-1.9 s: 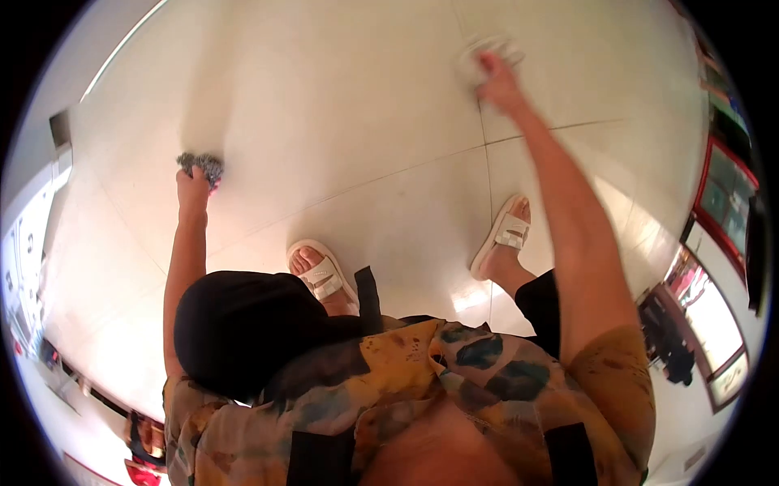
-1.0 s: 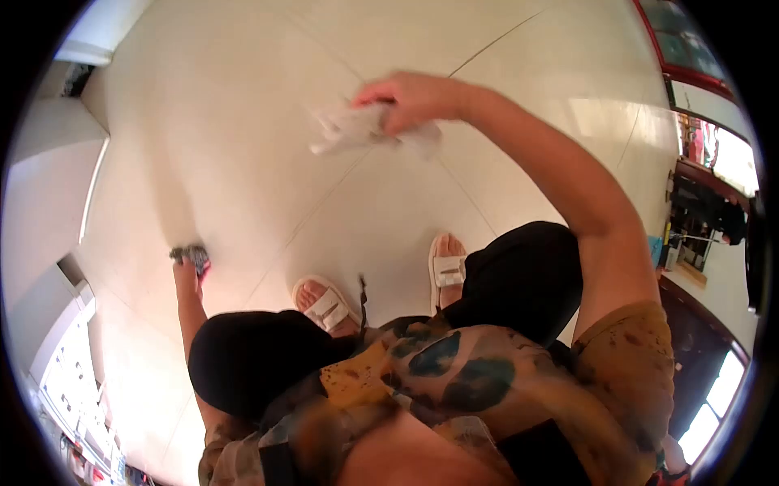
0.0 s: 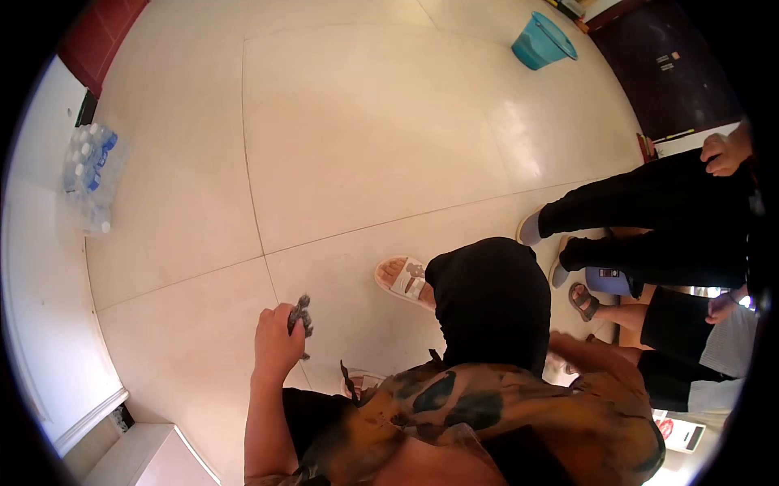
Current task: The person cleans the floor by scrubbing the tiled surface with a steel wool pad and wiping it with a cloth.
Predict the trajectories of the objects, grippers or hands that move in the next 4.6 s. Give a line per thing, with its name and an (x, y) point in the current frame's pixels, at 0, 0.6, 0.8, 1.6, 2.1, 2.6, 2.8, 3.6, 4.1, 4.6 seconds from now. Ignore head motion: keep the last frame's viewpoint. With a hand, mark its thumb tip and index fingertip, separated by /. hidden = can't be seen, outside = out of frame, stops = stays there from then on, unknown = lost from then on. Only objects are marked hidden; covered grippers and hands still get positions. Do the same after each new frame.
gray steel wool pad: (301, 322) (289, 358) (289, 355) (274, 372) (270, 372) (268, 355) (269, 342) (270, 347) (275, 324) (285, 283)
white cleaning cloth: (559, 366) hidden hidden (335, 246) (333, 190) (364, 177) (279, 255) (329, 118) (333, 300) (334, 283)
left hand: (297, 322)/(291, 312) (289, 359)/(283, 351) (287, 354)/(282, 347) (272, 371)/(267, 363) (268, 369)/(262, 367) (266, 355)/(259, 348) (268, 342)/(261, 339) (269, 349)/(260, 342) (272, 324)/(265, 318) (275, 280)/(274, 283)
right hand: (529, 339)/(529, 339) (516, 314)/(518, 313) (497, 278)/(499, 276) (341, 239)/(325, 228) (332, 215)/(320, 207) (365, 190)/(356, 172) (301, 274)/(285, 278) (345, 125)/(338, 112) (350, 298)/(338, 301) (305, 255)/(291, 246)

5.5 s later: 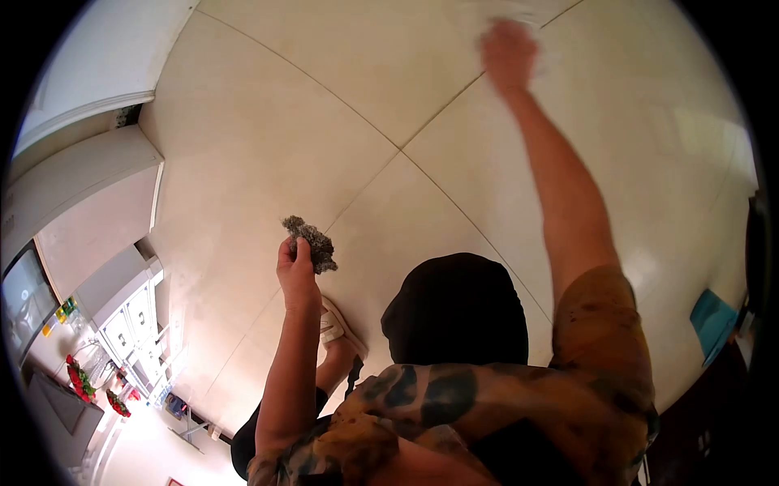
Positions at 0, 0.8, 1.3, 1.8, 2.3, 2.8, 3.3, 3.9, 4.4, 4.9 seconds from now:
gray steel wool pad: (312, 244) (304, 258) (344, 243) (356, 237) (358, 245) (360, 245) (364, 246) (286, 343) (286, 412) (287, 377)
white cleaning cloth: (509, 33) (410, 29) (458, 84) (620, 278) (562, 276) (593, 202) (593, 352) (620, 223) (598, 169) (331, 263)
left hand: (300, 238)/(303, 233) (293, 252)/(297, 247) (334, 235)/(338, 229) (349, 227)/(352, 219) (353, 237)/(358, 226) (355, 235)/(361, 227) (362, 234)/(366, 227) (282, 339)/(274, 330) (282, 412)/(283, 411) (281, 375)/(283, 376)
right hand: (490, 40)/(493, 28) (390, 60)/(386, 35) (440, 105)/(438, 83) (612, 283)/(622, 283) (545, 295)/(546, 285) (534, 203)/(541, 180) (594, 344)/(594, 346) (612, 225)/(625, 214) (594, 156)/(597, 158) (336, 253)/(331, 235)

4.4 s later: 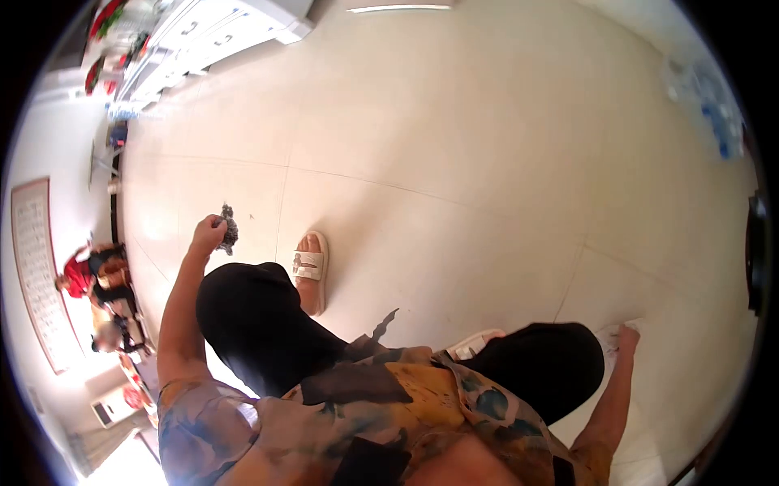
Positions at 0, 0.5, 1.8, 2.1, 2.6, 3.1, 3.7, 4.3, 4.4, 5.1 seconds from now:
gray steel wool pad: (228, 228) (257, 206) (259, 226) (269, 246) (223, 235) (225, 176) (212, 202) (221, 144) (219, 135) (247, 142)
white cleaning cloth: (618, 333) (483, 177) (574, 136) (378, 110) (554, 27) (367, 91) (498, 0) (438, 40) (387, 55) (378, 117)
left hand: (226, 223)/(225, 224) (256, 199)/(254, 203) (253, 216)/(259, 221) (258, 249)/(266, 256) (214, 225)/(225, 231) (223, 168)/(230, 171) (208, 194)/(213, 199) (216, 138)/(223, 143) (214, 129)/(222, 133) (242, 139)/(248, 142)
right hand: (623, 324)/(621, 328) (460, 172)/(473, 159) (556, 128)/(564, 123) (370, 98)/(369, 92) (542, 28)/(542, 21) (377, 84)/(368, 75) (476, 3)/outside (411, 42)/(411, 37) (358, 62)/(361, 55) (345, 118)/(353, 99)

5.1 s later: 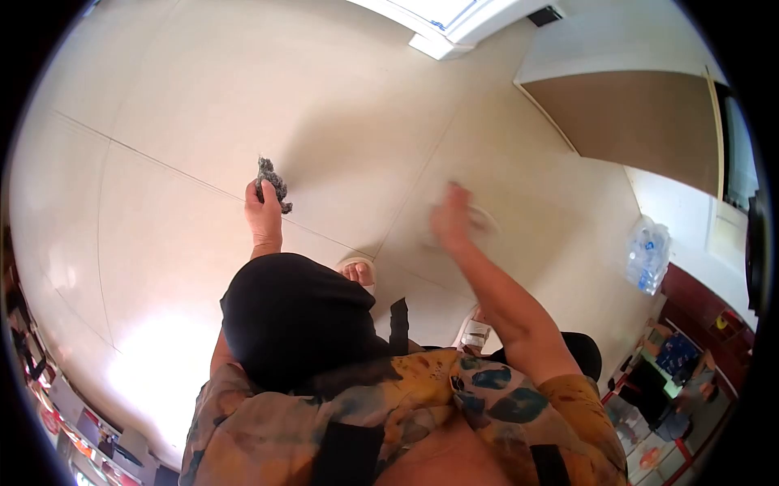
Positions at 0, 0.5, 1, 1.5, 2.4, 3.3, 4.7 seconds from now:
gray steel wool pad: (273, 185) (332, 160) (416, 176) (415, 148) (406, 92) (427, 157) (395, 123)
white cleaning cloth: (467, 225) (285, 193) stops
left hand: (267, 180)/(270, 181) (328, 180)/(326, 146) (398, 182)/(419, 175) (397, 156)/(414, 146) (384, 101)/(402, 91) (409, 160)/(424, 157) (373, 133)/(394, 118)
right hand: (433, 207)/(447, 186) (322, 178)/(326, 173) (467, 171)/(472, 141) (459, 171)/(471, 141) (470, 162)/(472, 140) (475, 166)/(475, 147) (494, 174)/(490, 148)

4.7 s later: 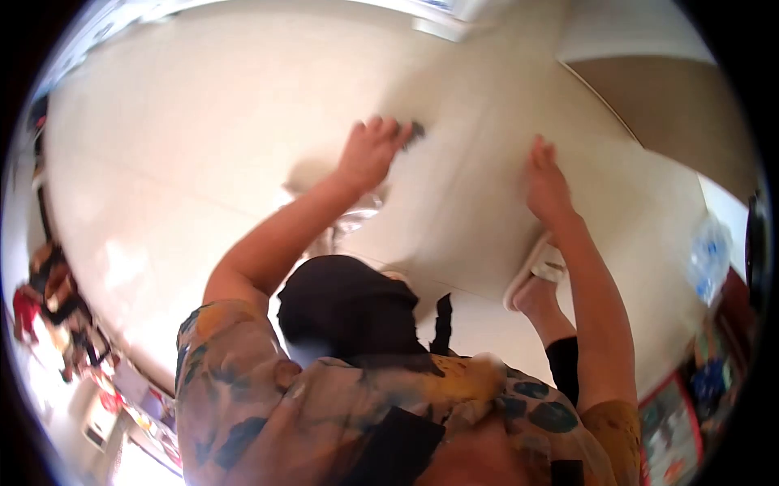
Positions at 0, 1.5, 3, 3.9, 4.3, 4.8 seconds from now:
gray steel wool pad: (411, 132) (324, 211) (340, 244) (327, 244) (330, 251) (364, 123)
white cleaning cloth: (341, 219) (473, 269) (461, 261) stops
left hand: (388, 148)/(410, 126) (314, 230)/(309, 213) (336, 266)/(336, 245) (323, 263)/(323, 242) (327, 269)/(328, 250) (356, 146)/(361, 123)
right hand: (540, 179)/(535, 147) (474, 241)/(470, 237) (472, 240)/(469, 239) (469, 240)/(465, 240) stops

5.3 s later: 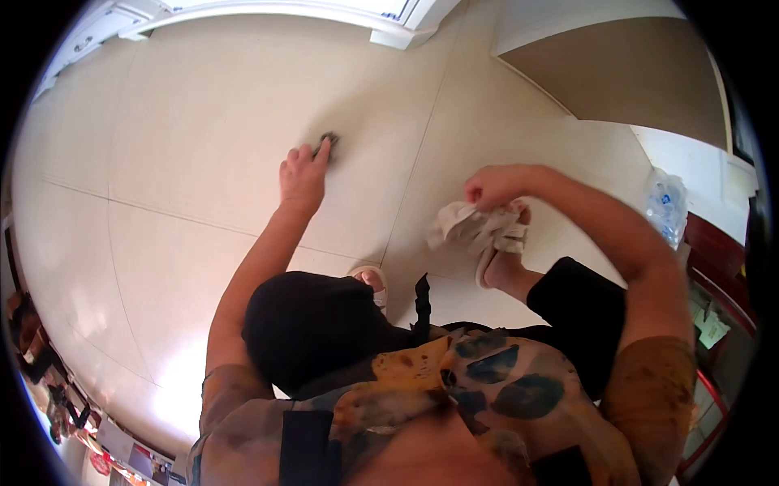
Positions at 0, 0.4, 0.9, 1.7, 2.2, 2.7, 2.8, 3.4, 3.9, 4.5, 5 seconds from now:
gray steel wool pad: (327, 146) (296, 174) (269, 359) (262, 354) (247, 374) (206, 333) (203, 322) (176, 319) stops
white cleaning cloth: (475, 227) (486, 81) outside (453, 82) (250, 221) (340, 74) (402, 78) (180, 271) (241, 127) (242, 72) (143, 93)
left hand: (317, 165)/(326, 142) (289, 186)/(295, 169) (262, 359)/(260, 342) (255, 355)/(253, 341) (239, 376)/(234, 363) (195, 334)/(200, 328) (189, 324)/(194, 320) (185, 319)/(175, 321) stops
right hand: (487, 209)/(479, 208) (517, 66)/(511, 68) (457, 3)/outside (493, 109)/(483, 70) (274, 242)/(277, 235) (374, 100)/(355, 75) (424, 110)/(413, 85) (198, 282)/(191, 272) (237, 148)/(240, 131) (268, 91)/(268, 69) (154, 120)/(160, 115)

